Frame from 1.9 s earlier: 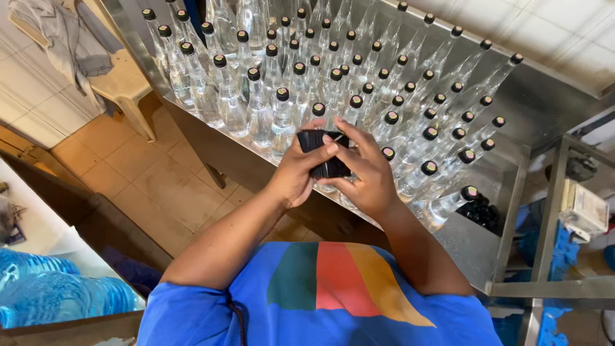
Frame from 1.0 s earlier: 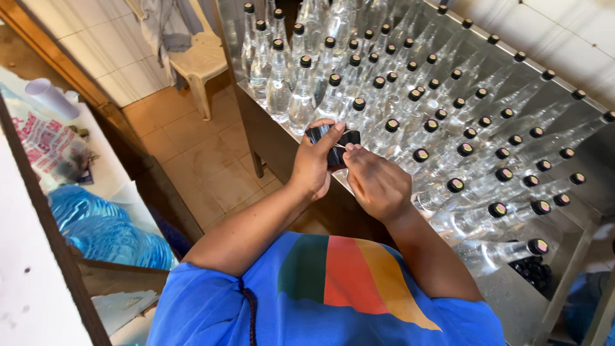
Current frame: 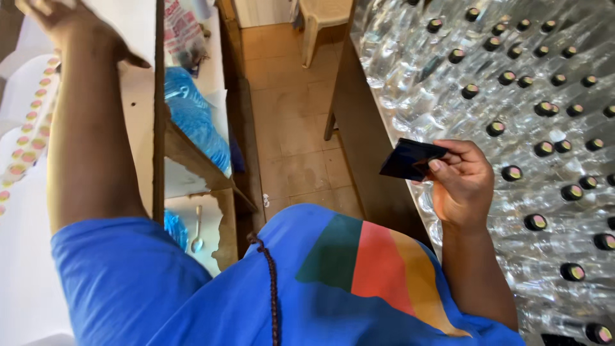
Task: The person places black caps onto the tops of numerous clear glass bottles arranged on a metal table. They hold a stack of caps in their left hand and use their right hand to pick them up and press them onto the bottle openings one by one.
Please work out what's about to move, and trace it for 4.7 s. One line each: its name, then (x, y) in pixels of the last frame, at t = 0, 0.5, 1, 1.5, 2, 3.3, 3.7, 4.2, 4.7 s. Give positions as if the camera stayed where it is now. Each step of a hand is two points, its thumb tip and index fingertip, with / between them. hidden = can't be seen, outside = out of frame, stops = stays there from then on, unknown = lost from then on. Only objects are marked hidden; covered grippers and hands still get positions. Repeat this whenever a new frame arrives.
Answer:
small stack of black cap sleeves: (411, 160) (472, 197) (503, 207) (500, 208) (503, 225) (585, 270) (599, 279) (583, 277) (577, 283)
black cap sleeve: hidden hidden hidden (533, 228) (542, 250) outside outside (600, 326) hidden
left hand: (151, 68)/outside (485, 220)/(517, 191) (517, 224)/(536, 217) (501, 226)/(524, 220) (502, 237)/(529, 237) (608, 281)/(609, 267) outside (602, 291)/(605, 281) (583, 307)/(590, 293)
right hand: (435, 162)/(439, 143) (486, 211)/(503, 191) (508, 227)/(551, 226) (526, 241)/(532, 236) (529, 256)/(544, 268) outside (593, 341)/outside (565, 316)/(591, 318) (590, 311)/outside

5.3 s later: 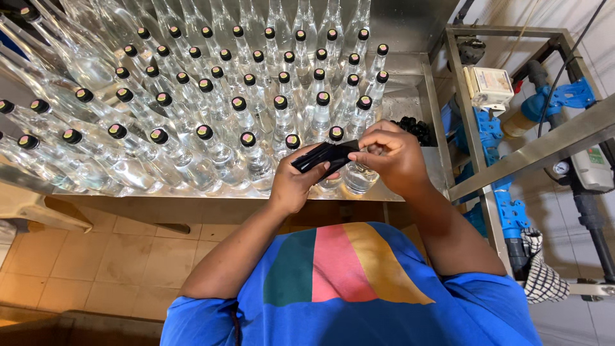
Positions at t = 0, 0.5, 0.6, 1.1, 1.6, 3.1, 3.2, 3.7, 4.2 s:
small stack of black cap sleeves: (315, 159) (319, 157) (320, 150) (319, 130) (341, 126) (318, 122) (316, 124) (318, 124) (321, 126)
black cap sleeve: (343, 151) (352, 154) (370, 133) (363, 95) (391, 63) (369, 97) (372, 95) (362, 105) (365, 107)
left hand: (335, 165)/(333, 146) (332, 164)/(335, 144) (338, 157)/(334, 136) (334, 127)/(326, 113) (356, 131)/(350, 110) (333, 117)/(327, 103) (331, 120)/(323, 106) (335, 120)/(325, 106) (338, 123)/(327, 108)
right hand: (353, 157)/(357, 148) (378, 156)/(361, 146) (399, 133)/(384, 121) (374, 94)/(370, 92) (405, 63)/(408, 50) (372, 84)/(367, 76) (368, 95)/(359, 82) (363, 116)/(360, 105) (368, 122)/(365, 95)

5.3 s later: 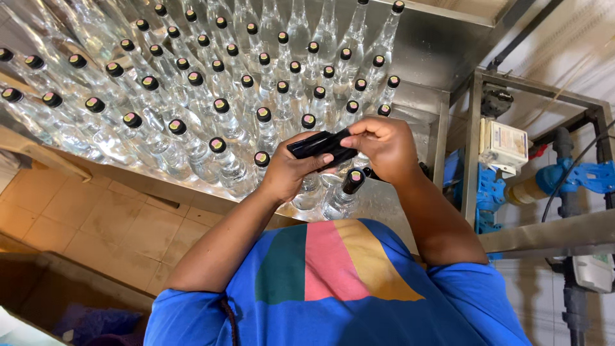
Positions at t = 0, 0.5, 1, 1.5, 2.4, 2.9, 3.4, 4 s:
small stack of black cap sleeves: (315, 147) (315, 141) (309, 132) (306, 133) (309, 131) (306, 129) (298, 129) (299, 125)
black cap sleeve: (336, 140) (339, 145) (369, 101) (356, 100) (351, 110) hidden hidden (349, 109)
black cap sleeve: hidden hidden hidden hidden hidden (328, 117) (324, 121) (368, 84)
left hand: (333, 158)/(328, 137) (325, 150)/(324, 128) (317, 132)/(313, 121) (316, 133)/(310, 120) (319, 130)/(313, 119) (321, 129)/(313, 116) (313, 133)/(306, 117) (307, 125)/(299, 114)
right hand: (343, 138)/(347, 135) (355, 146)/(347, 149) (380, 103)/(375, 100) (347, 93)/(345, 78) (351, 118)/(348, 103) (333, 120)/(340, 116) (341, 119)/(343, 115) (379, 81)/(376, 78)

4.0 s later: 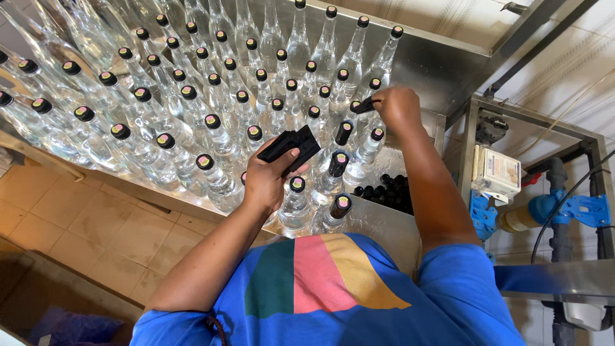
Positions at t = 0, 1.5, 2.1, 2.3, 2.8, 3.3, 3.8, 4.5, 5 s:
black cap sleeve: (364, 106) (354, 109) stops
black cap sleeve: hidden hidden (307, 148) (310, 151) (311, 154) (391, 134) (375, 131) (373, 137) (372, 138)
left hand: (297, 150)/(290, 137) (293, 156)/(286, 143) (302, 159)/(294, 145) (305, 162)/(298, 144) (304, 161)/(299, 142) (298, 156)/(294, 143) (295, 160)/(293, 144) stops
right hand: (375, 104)/(372, 101) (352, 118)/(351, 105) (309, 155)/(315, 143) (314, 150)/(320, 152) (323, 158)/(322, 155) (406, 133)/(402, 130) (375, 142)/(369, 119) (363, 144)/(377, 139) (360, 150)/(388, 127)

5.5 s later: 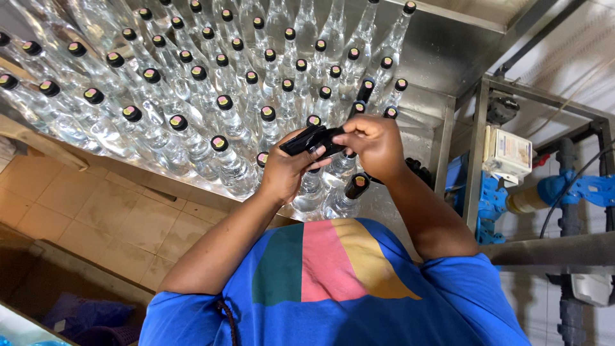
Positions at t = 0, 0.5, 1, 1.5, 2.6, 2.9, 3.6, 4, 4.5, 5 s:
small stack of black cap sleeves: (306, 142) (302, 139) (295, 139) (293, 139) (297, 141) (297, 141) (298, 141) (292, 142) (282, 144) (284, 144)
black cap sleeve: (332, 137) (326, 140) (419, 79) (403, 77) (398, 87) stops
black cap sleeve: hidden hidden hidden hidden hidden hidden (320, 129) (332, 132) (389, 58) (405, 52)
left hand: (326, 148)/(318, 130) (316, 145)/(309, 125) (303, 141)/(298, 126) (302, 142)/(296, 126) (309, 140)/(300, 126) (309, 140)/(300, 127) (313, 143)/(306, 127) (306, 144)/(298, 128) (291, 145)/(286, 133) (293, 146)/(286, 135)
right hand: (337, 135)/(340, 139) (345, 134)/(339, 138) (430, 79)/(426, 71) (416, 68)/(408, 68) (387, 96)/(399, 82) (406, 65)/(430, 54) (325, 128)/(325, 108) (356, 122)/(340, 115) (400, 55)/(397, 51) (417, 46)/(414, 43)

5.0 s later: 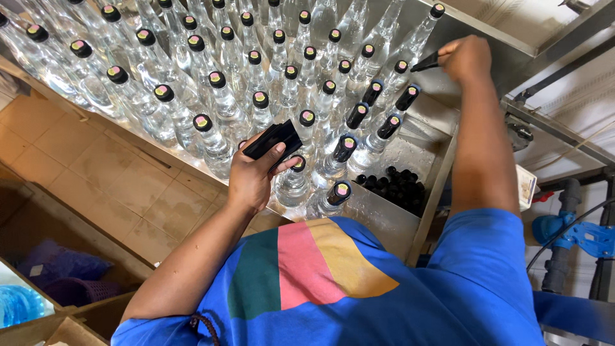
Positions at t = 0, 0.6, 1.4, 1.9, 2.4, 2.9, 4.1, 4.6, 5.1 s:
small stack of black cap sleeves: (274, 142) (272, 145) (273, 152) (270, 156) (266, 158) (249, 141) (263, 140) (257, 142) (259, 147)
black cap sleeve: (426, 62) (405, 63) (398, 63) (397, 72) (396, 73) stops
black cap sleeve: hidden hidden hidden hidden hidden hidden (392, 48) (378, 50) (371, 50)
left hand: (282, 146)/(278, 133) (282, 149)/(280, 135) (283, 154)/(276, 137) (280, 158)/(275, 142) (276, 160)/(272, 145) (258, 146)/(255, 134) (266, 143)/(272, 129) (261, 146)/(264, 132) (263, 149)/(266, 135)
right hand: (440, 58)/(437, 54) (402, 53)/(398, 38) (396, 76)/(394, 63) (395, 76)/(395, 65) (393, 75)/(394, 66) (376, 37)/(375, 26) (408, 51)/(396, 51) (390, 45)/(389, 53) (373, 59)/(364, 47)

